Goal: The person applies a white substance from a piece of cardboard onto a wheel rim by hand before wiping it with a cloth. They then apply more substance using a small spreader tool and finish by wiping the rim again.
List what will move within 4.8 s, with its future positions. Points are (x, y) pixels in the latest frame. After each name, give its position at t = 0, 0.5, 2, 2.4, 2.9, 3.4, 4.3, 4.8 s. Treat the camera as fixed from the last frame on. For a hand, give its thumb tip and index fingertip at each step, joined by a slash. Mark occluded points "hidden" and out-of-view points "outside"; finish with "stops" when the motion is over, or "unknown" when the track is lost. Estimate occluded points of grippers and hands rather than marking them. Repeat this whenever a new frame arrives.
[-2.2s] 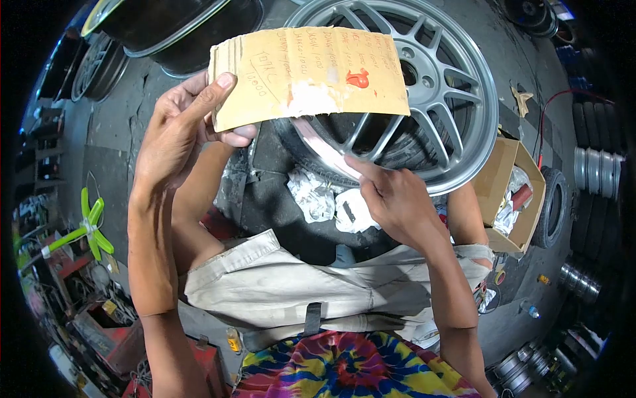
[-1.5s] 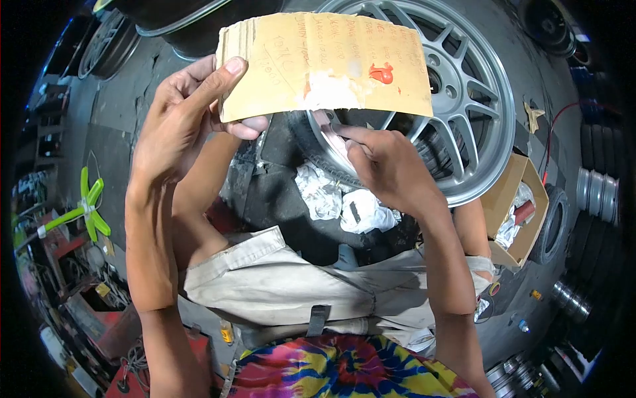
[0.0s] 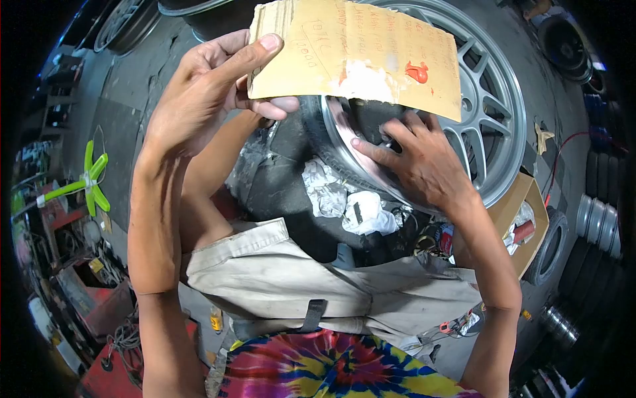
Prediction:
cardboard piece with filler paste: (356, 54) (337, 45) (306, 8) (315, 15) (325, 17) (328, 18) (332, 14) (340, 16)
left hand: (278, 41)/(293, 51) (255, 35)/(276, 42) (232, 4)/(242, 14) (244, 3)/(251, 15) (252, 1)/(259, 13) (255, 2)/(263, 14) outside/(264, 13) outside/(270, 11)
right hand: (393, 155)/(359, 142) (382, 126)/(339, 111) (422, 196)/(414, 171) (405, 186)/(395, 166) (406, 184)/(394, 163) (409, 192)/(402, 175) (418, 207)/(402, 188) (426, 206)/(408, 188)

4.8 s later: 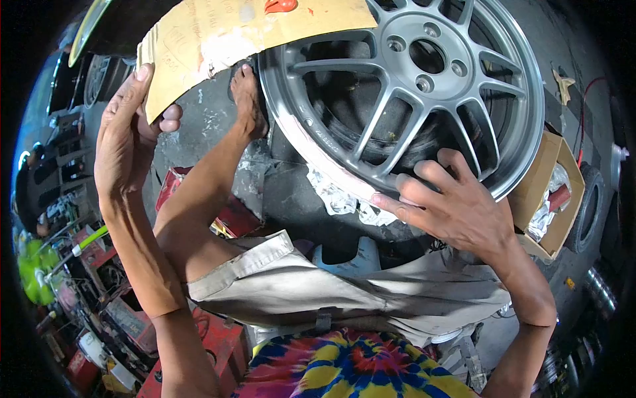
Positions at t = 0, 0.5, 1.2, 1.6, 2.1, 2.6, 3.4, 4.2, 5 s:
cardboard piece with filler paste: (240, 28) (253, 33) (280, 72) (267, 48) (268, 49) (263, 51) (261, 44) (243, 43) (226, 53)
left hand: (141, 70)/(171, 63) (151, 68)/(179, 66) (188, 90)/(222, 79) (166, 77)/(193, 74) (163, 80)/(192, 72) (155, 82)/(185, 73) (159, 77)/(187, 69) (147, 79)/(177, 70) (139, 84)/(171, 67)
right hand: (416, 211)/(389, 195) (424, 204)/(394, 190) (358, 173)/(295, 132) (395, 209)/(378, 188) (388, 213)/(365, 184) (382, 203)/(356, 176) (385, 216)/(376, 189) (356, 193)/(341, 163) (369, 190)/(337, 164)

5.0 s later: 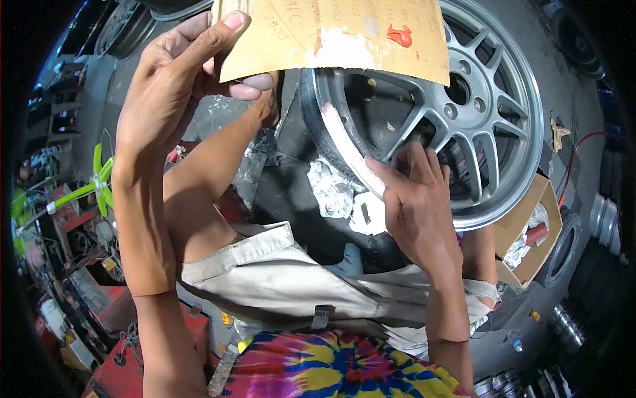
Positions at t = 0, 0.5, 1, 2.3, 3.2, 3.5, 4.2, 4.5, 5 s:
cardboard piece with filler paste: (333, 30) (331, 31) (331, 31) outside (368, 218) (369, 211) (353, 148) (494, 106) (530, 146)
silver twin-spoke wheel rim: (454, 90) (454, 90) (454, 90) (460, 107) (425, 165) (420, 122) (415, 111) (409, 113) (409, 113)
left hand: (240, 14)/(258, 19) (238, 15)/(255, 23) (244, 13)/(261, 23) outside/(338, 9) (295, 228)/(310, 207) (292, 220)/(308, 198) (266, 191)/(286, 163) (448, 133)/(445, 106) (496, 149)/(490, 117)
right hand: (399, 193)/(377, 163) (391, 197)/(377, 166) (411, 221)/(393, 189) (528, 180)/(548, 170) (512, 210)/(526, 197) (535, 129)/(550, 109) (528, 112)/(544, 103) (580, 206)/(595, 184) (543, 226)/(540, 193)

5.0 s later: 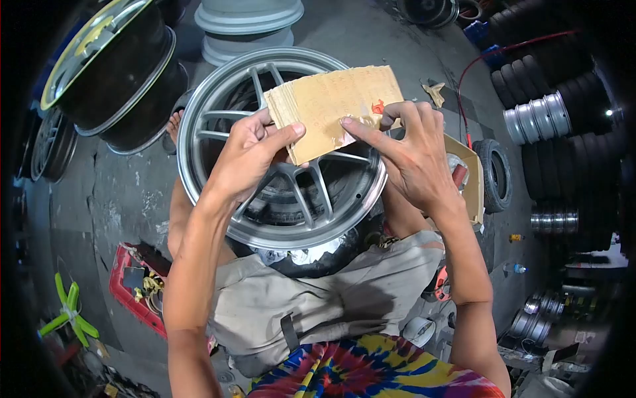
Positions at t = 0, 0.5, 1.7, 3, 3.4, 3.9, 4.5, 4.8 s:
cardboard piece with filler paste: (333, 109) (329, 127) (288, 121) (288, 124) stops
left hand: (304, 126)/(305, 113) (302, 139)/(303, 129) (271, 131)/(274, 122) (272, 133)/(275, 127) stops
right hand: (387, 146)/(354, 127) (395, 156)/(373, 139) (381, 210)/(364, 198) (394, 179)/(378, 168) (400, 160)/(381, 149) (393, 188)/(375, 174) (389, 189)/(373, 179) (393, 170)/(377, 160)

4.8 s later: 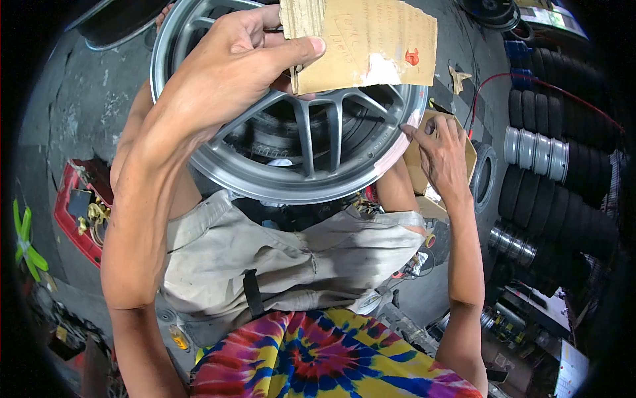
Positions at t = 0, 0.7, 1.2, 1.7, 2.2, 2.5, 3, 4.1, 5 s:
cardboard piece with filler paste: (362, 43) outside outside outside outside (413, 129) (399, 125) stops
crumpled white cloth with yellow tape: (269, 193) (269, 193) (269, 193) (269, 193) (269, 193) (269, 193) (269, 193) (333, 205) (379, 204)
left hand: (337, 46)/(329, 36) outside outside outside outside (448, 179)/(444, 170) (417, 155)/(406, 153) (314, 215)/(304, 221) (368, 206)/(374, 188)
right hand: (424, 147)/(410, 127) (432, 158)/(437, 139) (434, 145)/(432, 127) (441, 118)/(434, 101) (428, 161)/(434, 151) (452, 185)/(456, 179) (458, 196)/(457, 191) (442, 181)/(444, 170) (418, 248)/(411, 219)

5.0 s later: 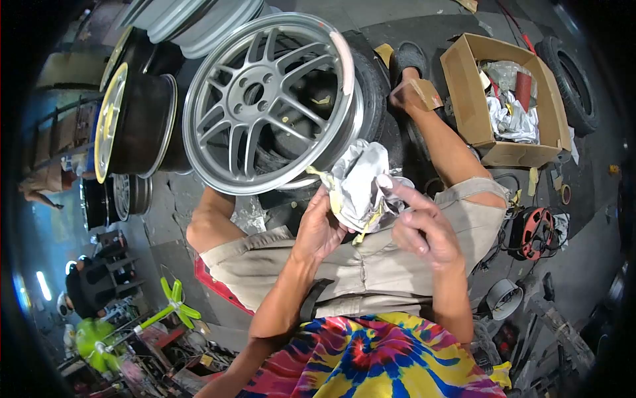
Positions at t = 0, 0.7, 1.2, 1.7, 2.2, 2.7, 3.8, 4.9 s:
crumpled white cloth with yellow tape: (360, 186) (316, 216) (313, 223) (279, 220) (266, 216) (207, 223) (207, 223) (297, 225)
small flat spreader: hidden hidden hidden hidden hidden hidden (367, 195) (343, 22)
left hand: (337, 195)/(346, 175) (304, 247)/(299, 240) (285, 254)/(291, 243) (265, 232)/(263, 228) (261, 227)/(259, 214) (190, 237)/(195, 214) (204, 210)/(201, 200) (267, 249)/(310, 238)
right hand: (406, 215)/(384, 185) (348, 235)/(336, 241) (331, 246)/(328, 250) (285, 240)/(289, 227) (278, 224)/(279, 233) (335, 176)/(332, 183) (365, 200)/(365, 199) (350, 18)/(355, 25)

